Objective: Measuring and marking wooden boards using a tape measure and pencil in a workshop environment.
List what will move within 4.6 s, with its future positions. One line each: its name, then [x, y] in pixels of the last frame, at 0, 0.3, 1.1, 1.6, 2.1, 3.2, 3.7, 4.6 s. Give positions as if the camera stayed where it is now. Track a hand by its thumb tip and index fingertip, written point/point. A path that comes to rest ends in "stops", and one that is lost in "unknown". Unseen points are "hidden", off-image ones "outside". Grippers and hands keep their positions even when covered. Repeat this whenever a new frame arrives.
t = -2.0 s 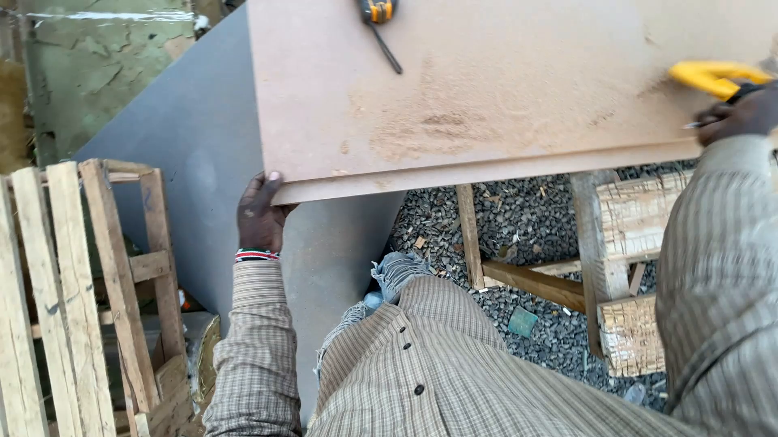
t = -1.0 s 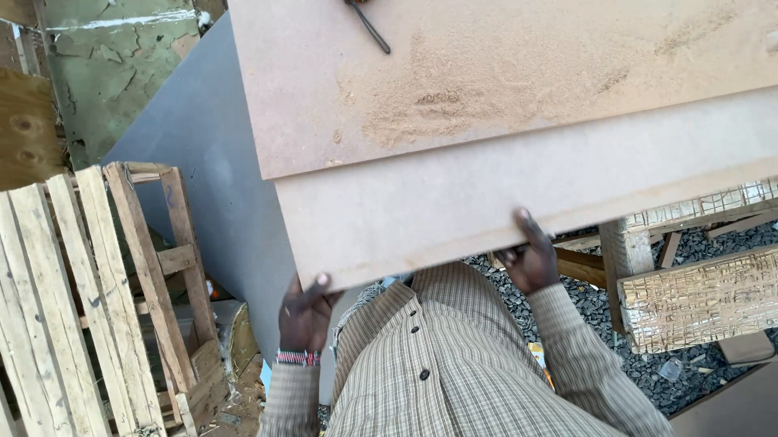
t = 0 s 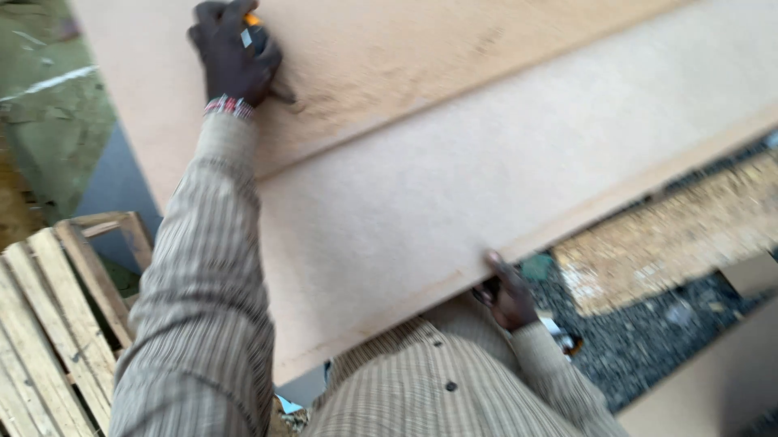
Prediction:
long pale MDF board: [571, 152] [596, 136] [713, 305] outside outside outside outside outside
black and yellow tape measure: [249, 32] [302, 181] [367, 401] [726, 388] outside outside outside outside
left hand: [263, 43]/[259, 4] [317, 174]/[301, 142] [375, 366]/[347, 353] [680, 362]/[705, 338] outside outside/[735, 110] outside/[760, 120] outside
right hand: [489, 254]/[494, 272] [477, 251]/[472, 258] outside outside outside outside outside outside

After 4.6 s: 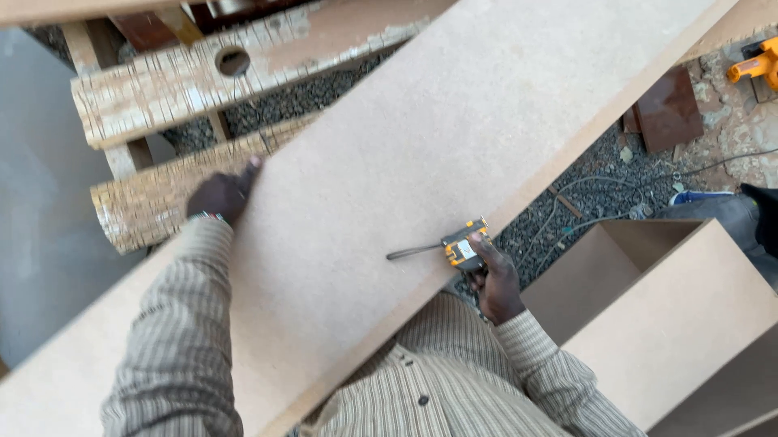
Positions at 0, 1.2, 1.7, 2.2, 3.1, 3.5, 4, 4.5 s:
long pale MDF board: [413, 176] [503, 135] [488, 163] [503, 140] [443, 173] [432, 193] [461, 144] [440, 196]
black and yellow tape measure: [467, 245] outside outside outside [540, 211] [542, 256] [564, 168] [555, 227]
thin silver marking pencil: hidden outside outside [615, 6] hidden hidden hidden hidden
left hand: [267, 153]/[257, 200] [264, 273]/[265, 250] unknown
right hand: [477, 240]/[469, 261] outside outside outside [563, 198]/[554, 201] [559, 242]/[548, 250] [594, 159]/[576, 177] [583, 217]/[571, 248]

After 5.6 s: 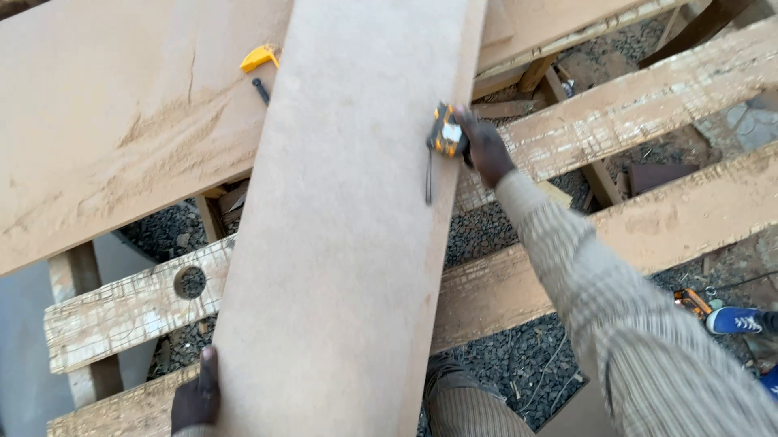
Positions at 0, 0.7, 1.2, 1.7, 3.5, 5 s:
long pale MDF board: [353, 206] [353, 196] [356, 243] [344, 248] [509, 158] [495, 111]
black and yellow tape measure: [447, 131] [478, 233] [454, 249] [425, 237] [629, 228] [672, 304]
left hand: [206, 342]/[221, 392] [252, 172]/[254, 176] outside outside [695, 394]/[653, 387] [652, 267]/[664, 275]
right hand: [461, 107]/[450, 133] [485, 200]/[489, 234] [450, 228]/[461, 247] [423, 219]/[416, 223] [615, 230]/[615, 237] [604, 174]/[588, 182]

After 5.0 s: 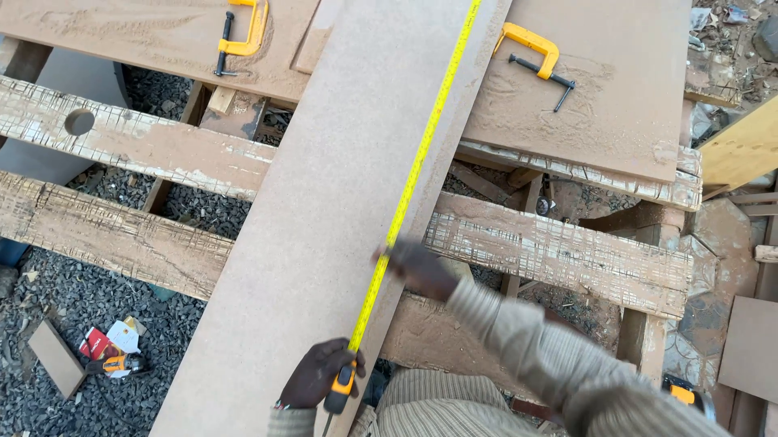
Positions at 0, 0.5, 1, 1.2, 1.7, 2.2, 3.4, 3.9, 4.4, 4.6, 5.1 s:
black and yellow tape measure: [342, 385] [348, 372] [355, 357] [358, 351] [384, 263] [384, 264] [391, 345] [386, 359] [370, 408] stops
thin silver marking pencil: hidden hidden [512, 45] [475, 92] [472, 92] [472, 92] [481, 159] [426, 188] [351, 251] [339, 258] [354, 246]
right hand: [382, 261]/[374, 260] [445, 152]/[442, 162] [499, 74]/[476, 58] [459, 99]/[445, 104] [455, 91]/[441, 100] [453, 92]/[441, 102] [472, 161]/[465, 164] [428, 196]/[420, 172] [338, 246]/[350, 269] [332, 254]/[335, 261] [341, 252]/[337, 251]

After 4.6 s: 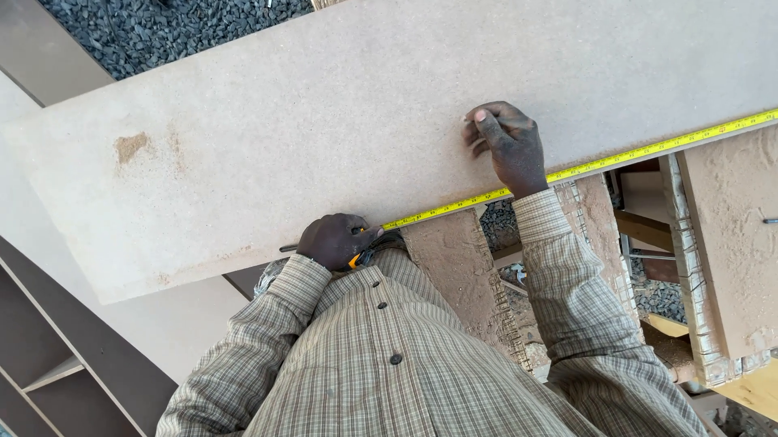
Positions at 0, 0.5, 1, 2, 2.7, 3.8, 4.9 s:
thin silver marking pencil: [477, 119] [490, 122] [501, 125] [504, 118] [488, 152] [504, 150] [504, 163]
right hand: [478, 109]/[467, 116] [473, 114]/[472, 109] [477, 119]/[475, 116] [483, 107]/[487, 106] [469, 146]/[469, 140] [486, 142]/[484, 140] [491, 148]/[496, 147]

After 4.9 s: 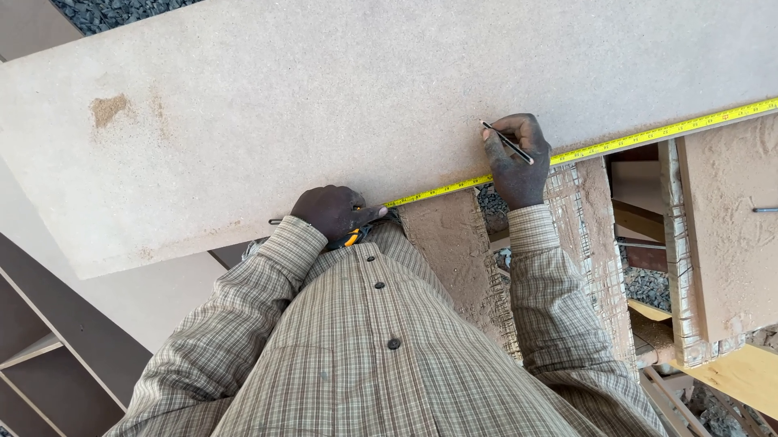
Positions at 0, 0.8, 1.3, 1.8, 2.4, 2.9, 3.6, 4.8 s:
right hand: [493, 127]/[499, 126] [485, 128]/[489, 128] [483, 140]/[488, 138] [489, 127]/[492, 125] [492, 122]/[496, 120] [498, 123]/[501, 121] [500, 122]/[503, 120] [481, 138]/[484, 134]

